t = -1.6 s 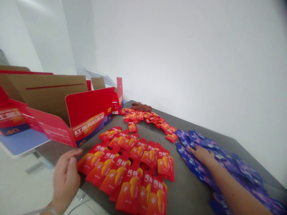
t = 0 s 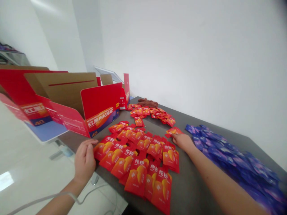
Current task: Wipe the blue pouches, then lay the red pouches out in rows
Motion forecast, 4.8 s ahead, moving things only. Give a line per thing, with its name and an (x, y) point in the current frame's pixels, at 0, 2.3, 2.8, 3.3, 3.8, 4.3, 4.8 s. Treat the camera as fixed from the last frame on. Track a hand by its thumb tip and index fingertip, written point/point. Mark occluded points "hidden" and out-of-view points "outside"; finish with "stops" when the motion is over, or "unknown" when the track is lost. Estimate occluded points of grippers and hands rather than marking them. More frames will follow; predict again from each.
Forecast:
red pouch: (170, 135) (176, 139) (179, 152) (185, 179) (160, 183) (146, 155) (151, 172)
red pouch: (175, 131) (180, 135) (186, 146) (199, 169) (183, 179) (204, 181) (188, 200)
left hand: (91, 145)/(97, 144) (92, 146)/(97, 145) (97, 142)/(101, 140) (127, 188)/(139, 169) (162, 196)/(168, 183) (141, 156)/(142, 160) (153, 178)/(150, 177)
right hand: (172, 141)/(172, 137) (178, 128)/(178, 127) unknown

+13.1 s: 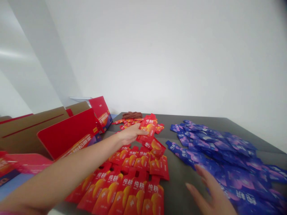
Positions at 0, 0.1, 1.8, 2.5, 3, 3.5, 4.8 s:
small stack of red pouches: (148, 130) (153, 131) (169, 148) stops
red pouch: hidden hidden (136, 136) (136, 136) (139, 133) (128, 134) hidden

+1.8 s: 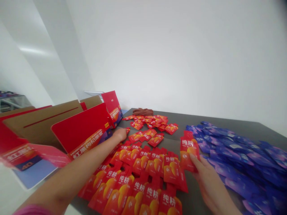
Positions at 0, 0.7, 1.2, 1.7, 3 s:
red pouch: (147, 135) (147, 135) (150, 131) (139, 132) hidden

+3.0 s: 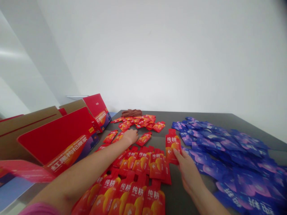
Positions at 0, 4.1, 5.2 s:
left hand: (140, 138)/(139, 134) (49, 194)/(56, 188) (129, 127)/(131, 119)
right hand: (173, 149)/(170, 147) (163, 133)/(165, 129) (180, 178)/(178, 171)

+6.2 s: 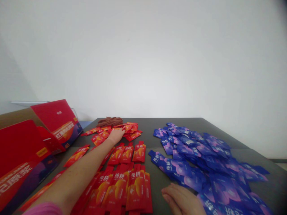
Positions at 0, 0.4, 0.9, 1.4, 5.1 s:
bunch of red pouches: (126, 129) (124, 122) (169, 171) outside outside
left hand: (125, 135)/(125, 132) (122, 127)/(121, 124) (155, 175)/(162, 162) outside (103, 141)/(102, 133)
right hand: (165, 198)/(162, 194) (165, 197)/(160, 194) (194, 178)/(170, 178) unknown

